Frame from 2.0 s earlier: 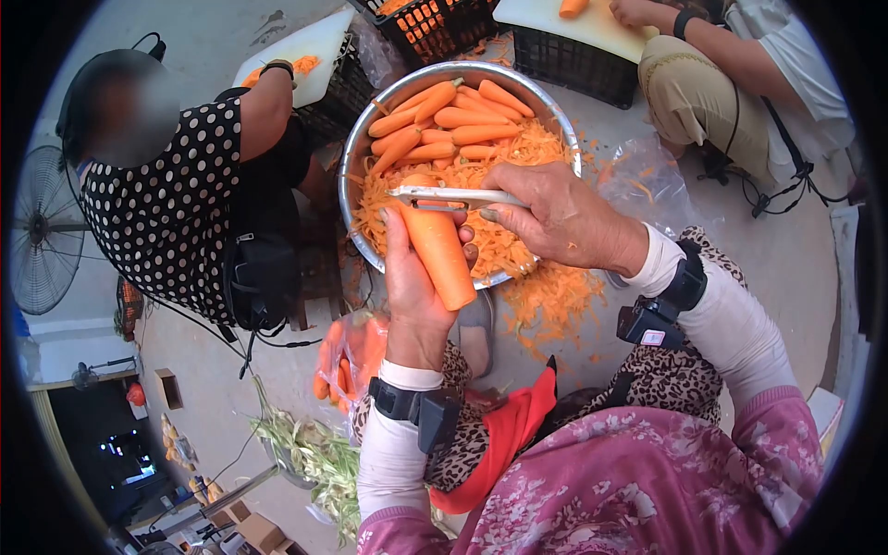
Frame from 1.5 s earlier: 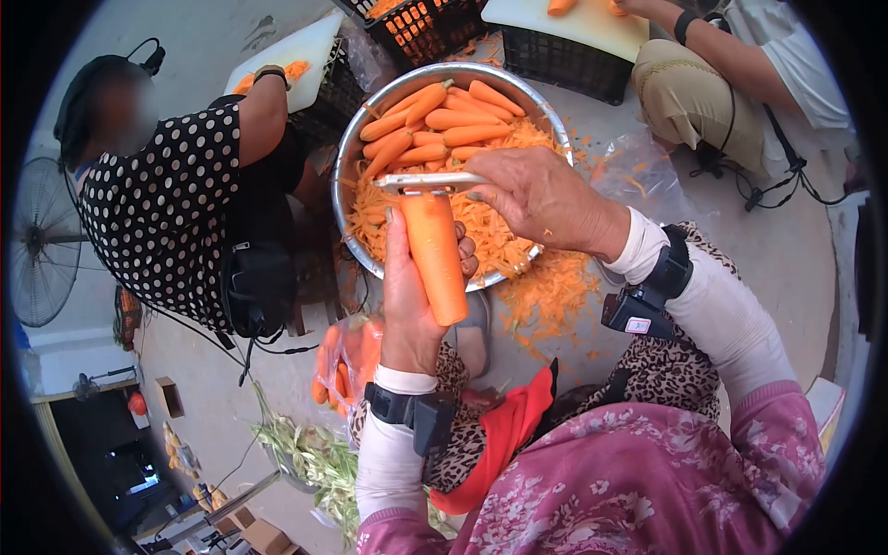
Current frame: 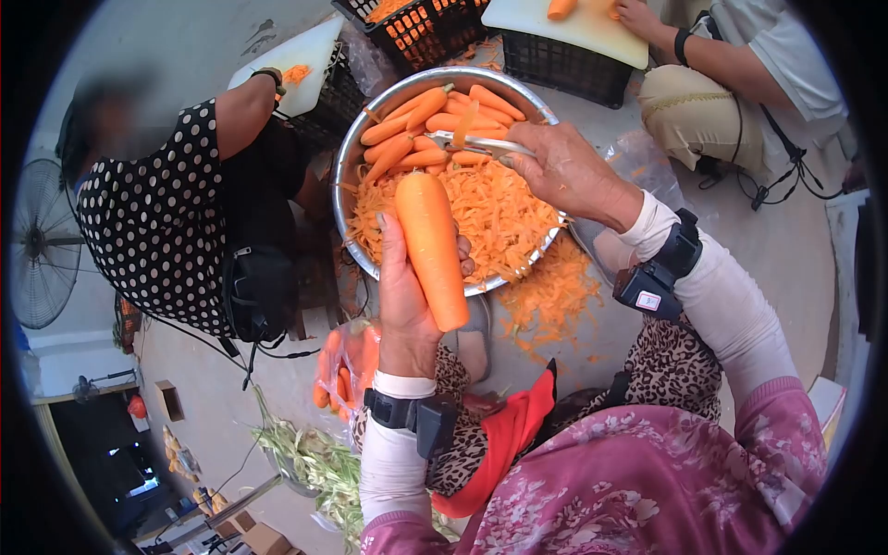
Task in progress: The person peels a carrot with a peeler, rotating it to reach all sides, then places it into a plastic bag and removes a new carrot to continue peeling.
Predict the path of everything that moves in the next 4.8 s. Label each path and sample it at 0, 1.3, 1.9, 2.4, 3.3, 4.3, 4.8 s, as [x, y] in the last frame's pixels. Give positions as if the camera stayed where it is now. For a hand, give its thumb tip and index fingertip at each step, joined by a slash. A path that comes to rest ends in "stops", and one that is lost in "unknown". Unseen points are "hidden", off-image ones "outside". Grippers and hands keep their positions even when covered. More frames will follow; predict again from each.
metal vegetable peeler: [486, 143] [452, 225] [484, 157] [474, 175] [451, 181] [445, 224] [472, 152]
right hand: [512, 159]/[509, 148] [495, 230]/[485, 214] [508, 170]/[511, 165] [508, 190]/[502, 179] [487, 195]/[486, 180] [485, 235]/[479, 221] [505, 171]/[495, 158]

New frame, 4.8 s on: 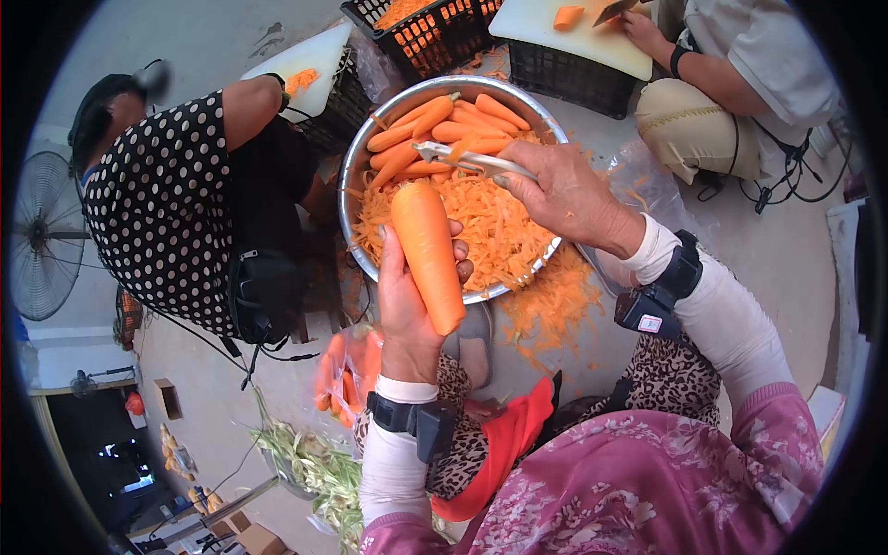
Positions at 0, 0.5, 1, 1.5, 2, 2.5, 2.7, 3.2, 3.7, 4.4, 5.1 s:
large carrot: [429, 255] [436, 259] [427, 257] [452, 267] [433, 256] [450, 264] [428, 259] [418, 256] [424, 258] [432, 258] [429, 268]
metal vegetable peeler: [479, 160] [477, 167] [454, 249] [492, 188] [453, 227] [497, 175] [486, 174] [478, 198] [478, 202] [495, 171] [483, 222]
left hand: [378, 226]/[437, 213] [387, 228]/[439, 218] [377, 224]/[432, 213] [401, 226]/[468, 227] [381, 225]/[436, 216] [401, 226]/[463, 220] [381, 226]/[437, 219] [365, 226]/[416, 203] [373, 227]/[420, 203] [382, 225]/[426, 209] [389, 230]/[428, 200]
right hand: [511, 178]/[502, 166] [511, 196]/[510, 189] [498, 257]/[497, 243] [521, 200]/[519, 194] [496, 242]/[491, 226] [530, 190]/[524, 180] [520, 190]/[512, 181] [491, 208]/[486, 220] [492, 218]/[490, 226] [505, 191]/[495, 194] [518, 238]/[505, 259]

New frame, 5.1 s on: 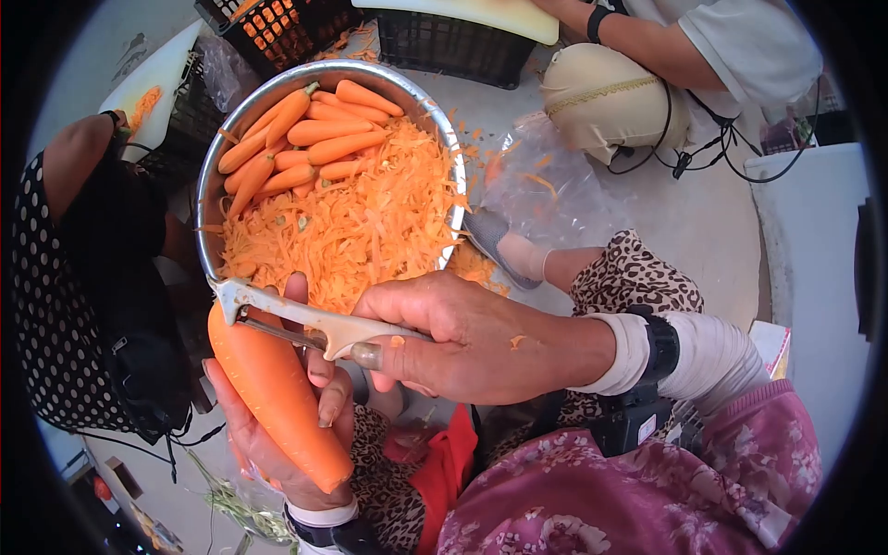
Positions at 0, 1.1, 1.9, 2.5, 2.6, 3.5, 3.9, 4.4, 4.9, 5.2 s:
large carrot: [277, 393] [275, 384] [286, 364] [287, 365] [288, 366] [282, 374] [289, 372] [288, 373] [292, 363] [297, 363]
metal vegetable peeler: [326, 326] [318, 341] [306, 382] [303, 360] [300, 358] [301, 394] [298, 394] [300, 402] [297, 371] [297, 350]
left hand: [209, 356]/[252, 286] [206, 351]/[259, 287] [220, 337]/[280, 314] [218, 340]/[269, 316] [219, 341]/[267, 314] [207, 352]/[268, 323] [211, 349]/[272, 319] [210, 348]/[269, 317] [220, 341]/[270, 308] [223, 339]/[277, 306]
right hand: [385, 349]/[374, 371] [370, 369]/[349, 379] [354, 392]/[364, 381] [357, 377]/[348, 355] [350, 378]/[357, 351] [349, 401]/[336, 373] [351, 399]/[339, 370] [354, 407]/[339, 373] [350, 371]/[344, 344] [349, 354]/[348, 328]

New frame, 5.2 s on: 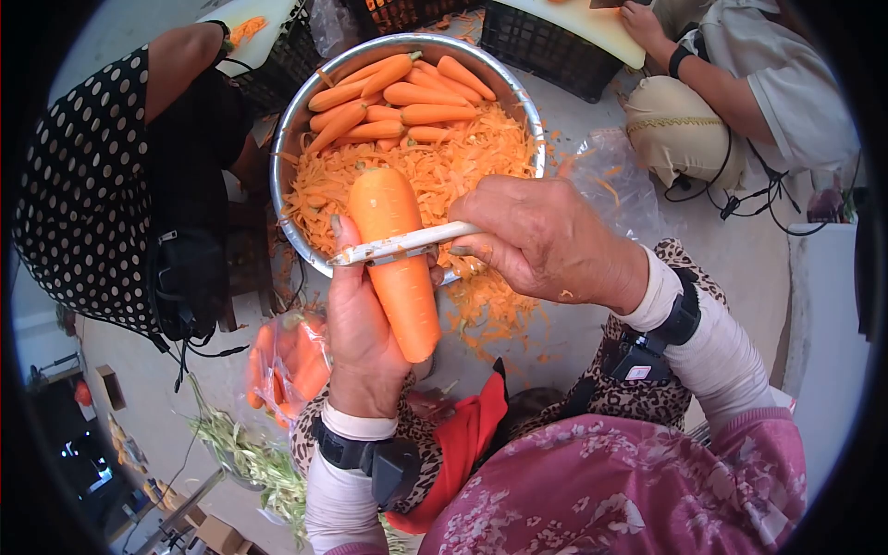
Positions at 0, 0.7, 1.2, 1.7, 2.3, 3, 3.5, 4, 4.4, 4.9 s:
large carrot: [395, 264] [406, 264] [403, 259] [392, 262] [404, 258] [402, 268] [412, 279] [425, 277] [409, 279] [403, 283]
metal vegetable peeler: [416, 240] [459, 149] [448, 154] [414, 288] [461, 131] [435, 155] [412, 216] [418, 243] [405, 231] [409, 219]
left hand: [328, 224]/[393, 208] [339, 218]/[418, 208] [336, 218]/[411, 201] [321, 220]/[403, 204] [342, 209]/[416, 199] [348, 224]/[407, 214] [365, 229]/[409, 205] [375, 241]/[419, 220] [359, 237]/[401, 214] [350, 234]/[397, 221]
right hand: [466, 252]/[471, 230] [494, 171]/[508, 165] [489, 181]/[505, 175] [467, 286]/[458, 262] [487, 152]/[496, 150] [475, 187]/[481, 167] [456, 251]/[459, 223] [464, 273]/[467, 247] [450, 257]/[445, 232] [455, 242]/[463, 230]

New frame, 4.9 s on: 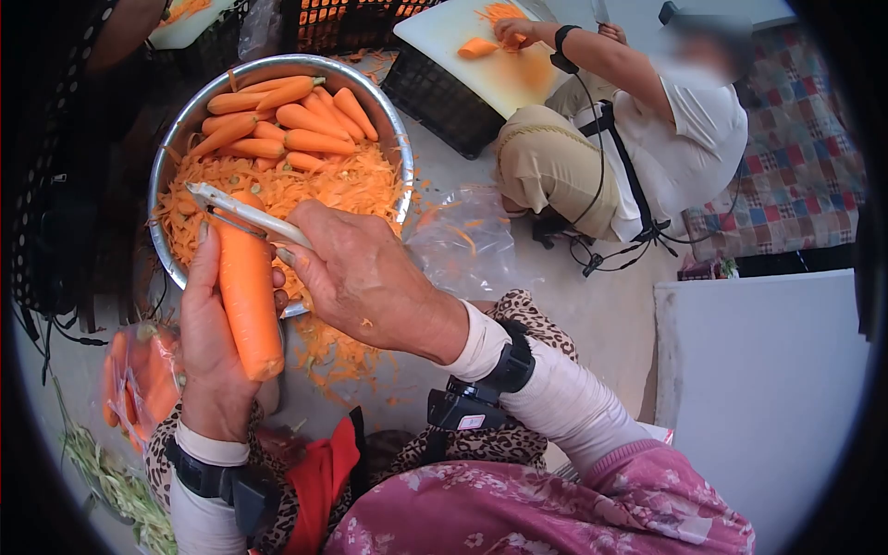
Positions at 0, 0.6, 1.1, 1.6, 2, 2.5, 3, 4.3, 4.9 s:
large carrot: [248, 291] [251, 290] [236, 294] [240, 281] [233, 271] [247, 274] [234, 267] [229, 267] [216, 268]
metal vegetable peeler: [262, 221] [253, 223] [241, 230] [265, 210] [246, 280] [313, 150] [280, 178] [304, 134] [238, 215]
left hand: [207, 230]/[253, 226] [210, 227]/[254, 222] [193, 234]/[234, 231] [185, 220]/[243, 219] [173, 217]/[234, 216] [188, 215]/[259, 211] [178, 203]/[244, 200] [176, 210]/[237, 201] [162, 211]/[223, 197]
right hand: [301, 252]/[310, 240] [291, 256]/[300, 244] [273, 257]/[289, 248] [296, 241]/[313, 233] [287, 293]/[283, 269] [329, 179]/[344, 176] [293, 202]/[298, 184] [317, 167]/[331, 162] [272, 238]/[276, 216]

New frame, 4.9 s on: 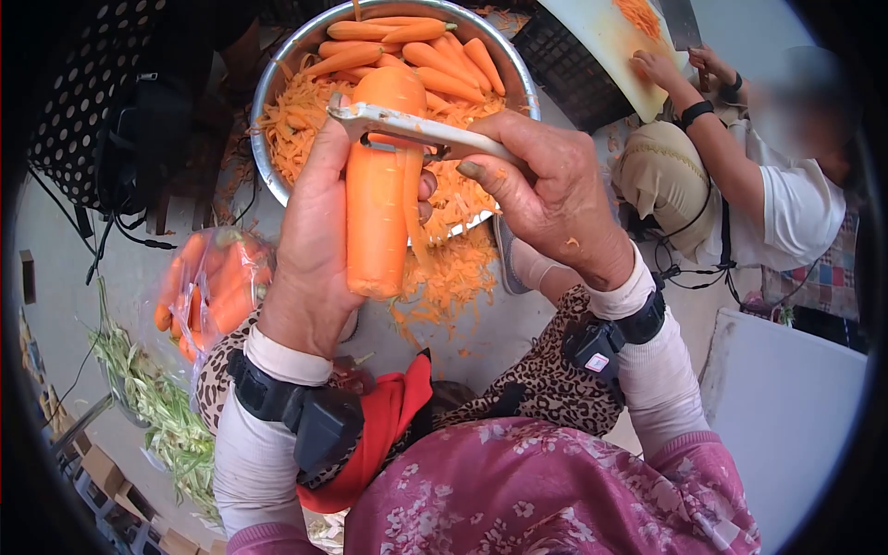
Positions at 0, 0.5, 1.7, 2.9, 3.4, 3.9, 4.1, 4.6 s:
large carrot: [383, 183] [385, 160] [388, 176] [404, 193] [400, 187] [434, 200] [413, 189] [396, 184]
metal vegetable peeler: [433, 135] [480, 63] [426, 198] [459, 150] [453, 178] [503, 112] [515, 92] [483, 124]
left hand: [327, 109]/[406, 112] [334, 82]/[414, 99] [331, 105]/[416, 117] [354, 123]/[419, 131] [342, 115]/[416, 123] [378, 114]/[464, 141] [356, 111]/[442, 128] [338, 106]/[411, 121]
right hand: [470, 168]/[477, 147] [495, 97]/[502, 94] [471, 215]/[471, 188] [497, 187]/[497, 167] [495, 217]/[494, 195] [523, 135]/[531, 130] [528, 125]/[532, 120] [507, 168]/[505, 153]

